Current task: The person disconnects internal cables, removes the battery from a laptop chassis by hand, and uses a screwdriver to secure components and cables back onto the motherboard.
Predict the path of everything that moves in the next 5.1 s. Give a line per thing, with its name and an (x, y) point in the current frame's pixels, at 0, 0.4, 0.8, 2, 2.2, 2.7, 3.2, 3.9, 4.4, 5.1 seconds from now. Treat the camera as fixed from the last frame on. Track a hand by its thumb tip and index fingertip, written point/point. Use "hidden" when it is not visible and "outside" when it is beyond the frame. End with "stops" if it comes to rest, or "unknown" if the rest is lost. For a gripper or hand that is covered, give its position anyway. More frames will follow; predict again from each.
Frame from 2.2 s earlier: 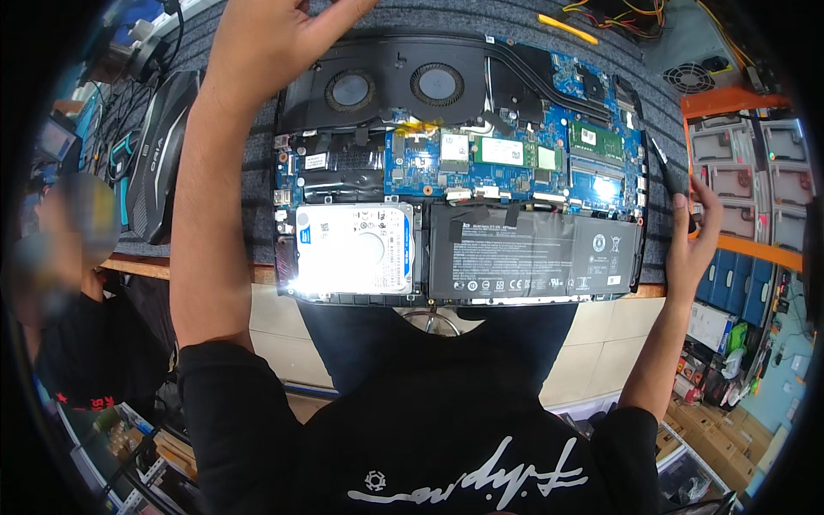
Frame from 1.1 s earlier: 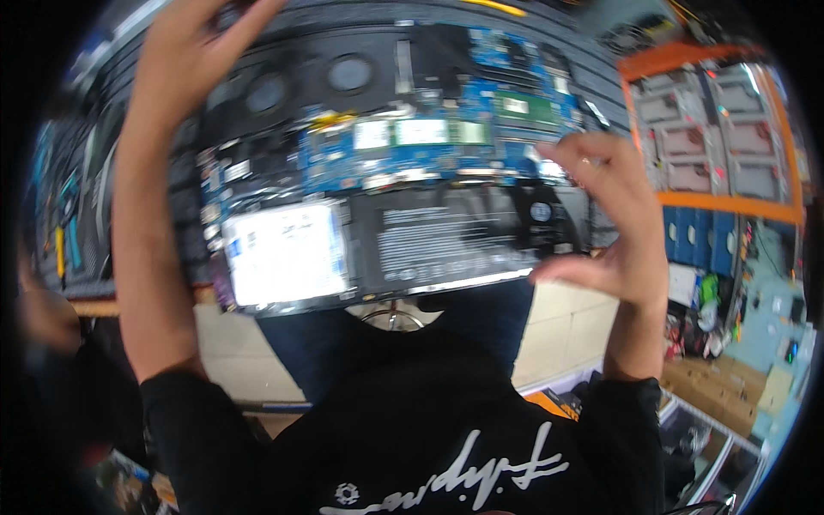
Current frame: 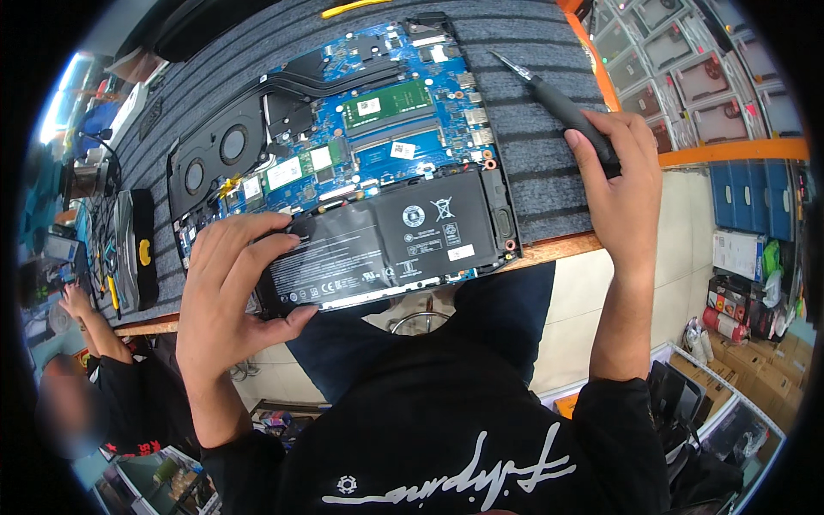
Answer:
left hand: (299, 304)/(286, 243) (302, 304)/(287, 240) (331, 313)/(309, 231) (295, 316)/(249, 239) (295, 315)/(255, 245) (294, 316)/(256, 241) (294, 316)/(250, 244) (286, 314)/(249, 243) (288, 316)/(256, 243) (293, 321)/(253, 247)
right hand: (575, 137)/(586, 119) (579, 137)/(589, 119) (577, 140)/(588, 122) (521, 273)/(509, 167) (527, 270)/(512, 166) (518, 265)/(501, 166) (503, 269)/(488, 170) (502, 269)/(488, 167) (523, 263)/(504, 158) (519, 274)/(516, 175)

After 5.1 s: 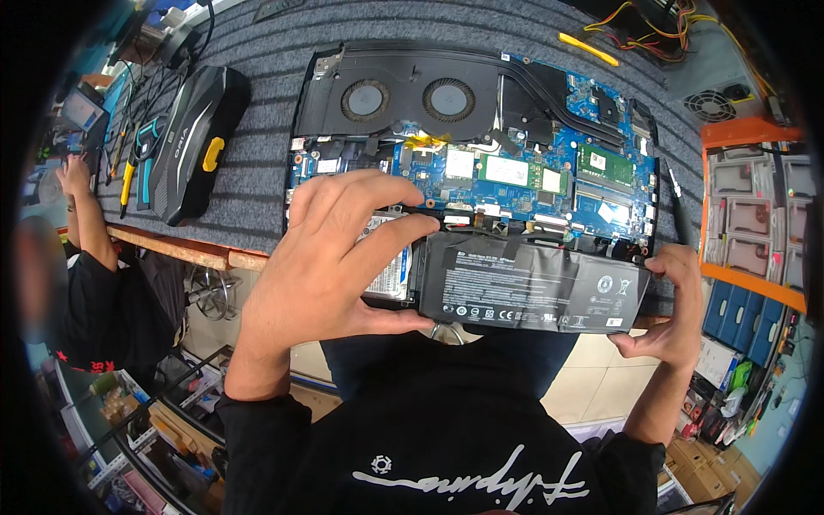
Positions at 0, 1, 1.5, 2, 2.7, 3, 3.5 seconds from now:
black laptop battery: (538, 286) outside outside stops
left hand: (421, 316)/(425, 224) (361, 6)/outside (359, 20)/outside (260, 193)/(271, 171) (291, 249)/(309, 223) (294, 253)/(313, 221) (288, 263)/(296, 239)
right hand: (610, 330)/(652, 264) (540, 33)/(546, 6) (574, 29)/(588, 10) (681, 243)/(670, 239) (689, 253)/(677, 249) stops

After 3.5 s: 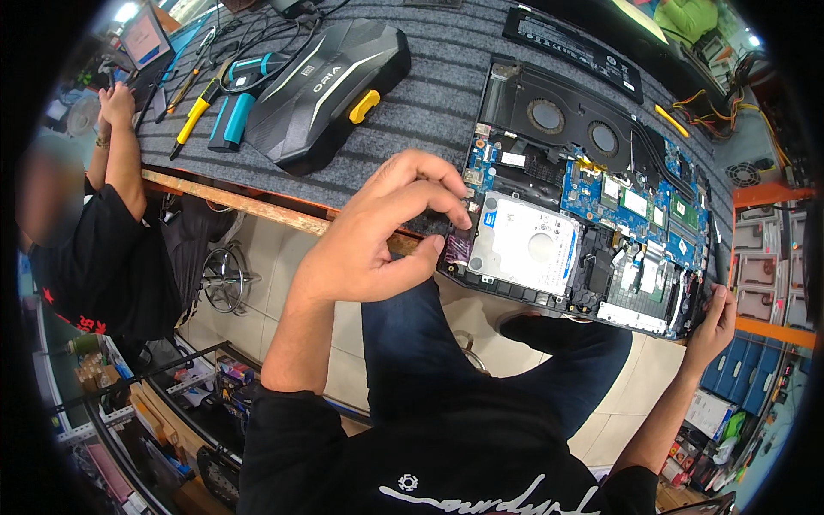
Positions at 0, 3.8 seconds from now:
left hand: (431, 247)/(454, 222) (443, 269)/(466, 250)

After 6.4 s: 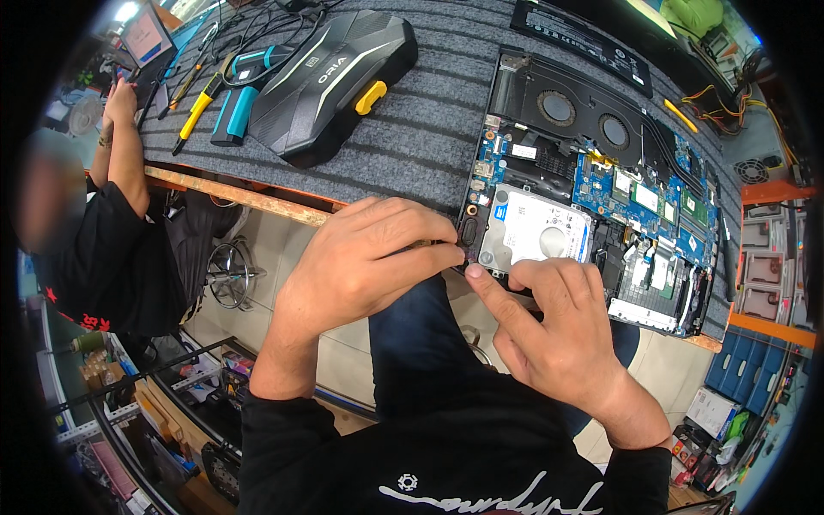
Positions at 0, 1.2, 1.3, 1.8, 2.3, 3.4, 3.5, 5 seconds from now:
small purple plastic film: (461, 257) (450, 264) (448, 264) (426, 289) (407, 203) (399, 178) stops
left hand: (433, 269)/(447, 253) (419, 282)/(430, 264) (419, 284)/(428, 266) (402, 304)/(409, 285) (394, 209)/(394, 188) (466, 275)/(447, 229) (467, 274)/(449, 228) (419, 235)/(405, 174)

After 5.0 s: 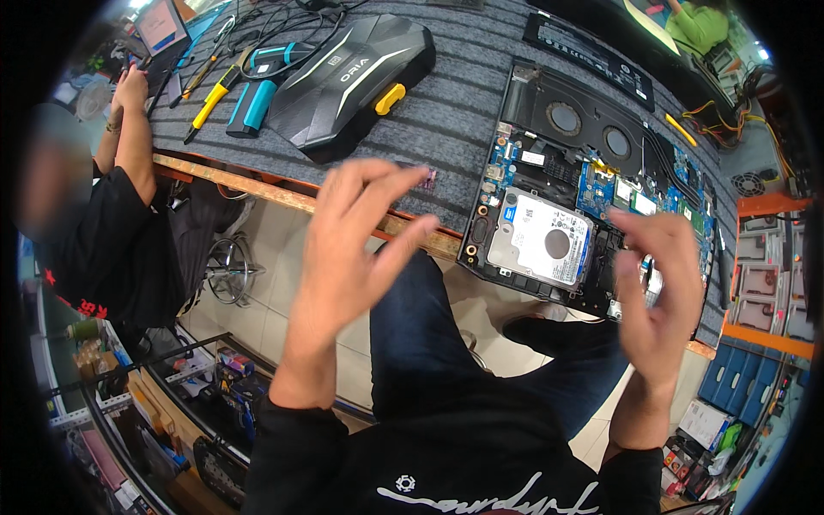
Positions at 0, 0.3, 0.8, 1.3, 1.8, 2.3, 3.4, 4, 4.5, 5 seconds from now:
open laptop chassis: (618, 202) (618, 202) (618, 202) (618, 202) (618, 202) (618, 202) (611, 226) (633, 336) (589, 239) (589, 200)
black screwdriver: (725, 277) (725, 277) (725, 277) (725, 277) (728, 272) (799, 298) (749, 306) stops
left hand: (430, 233)/(421, 173) (412, 193)/(412, 164) (501, 5)/outside outside (547, 49)/(543, 43) (550, 65)/(538, 67) (585, 101)/(524, 91) (543, 324)/(502, 354) (569, 358)/(582, 372) (604, 315)/(611, 336)
right hand: (627, 260)/(620, 221) (726, 282)/(731, 255) (719, 288)/(728, 267) (716, 291)/(727, 269) (717, 279)/(729, 267) (802, 286)/(802, 281) (614, 349)/(583, 322) (710, 356)/(689, 332) (663, 142)/(641, 170) (638, 113)/(637, 119)

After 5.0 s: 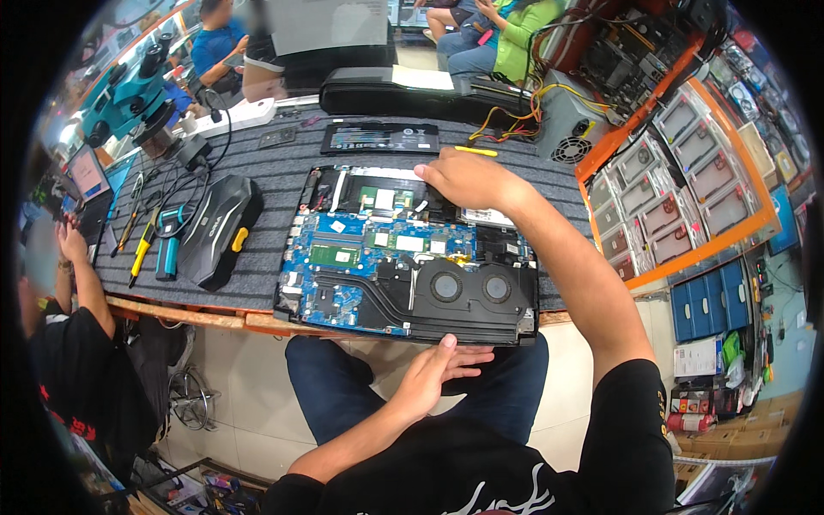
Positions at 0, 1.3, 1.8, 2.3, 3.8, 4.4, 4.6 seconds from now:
black screwdriver: (580, 255) (580, 255) (580, 255) (591, 209) (542, 172) (536, 177) (533, 175)
left hand: (447, 332)/(482, 346) (333, 321)/(274, 246) (296, 250)/(273, 193) (348, 124)/(352, 102) (345, 132)/(349, 118) (348, 131)/(352, 117) (353, 130)/(351, 120)
right hand: (427, 162)/(441, 163) (520, 330)/(540, 247) (572, 212)/(578, 191) (581, 229)/(621, 194) (553, 205)/(614, 150) (563, 197)/(615, 151) (564, 192)/(617, 147)

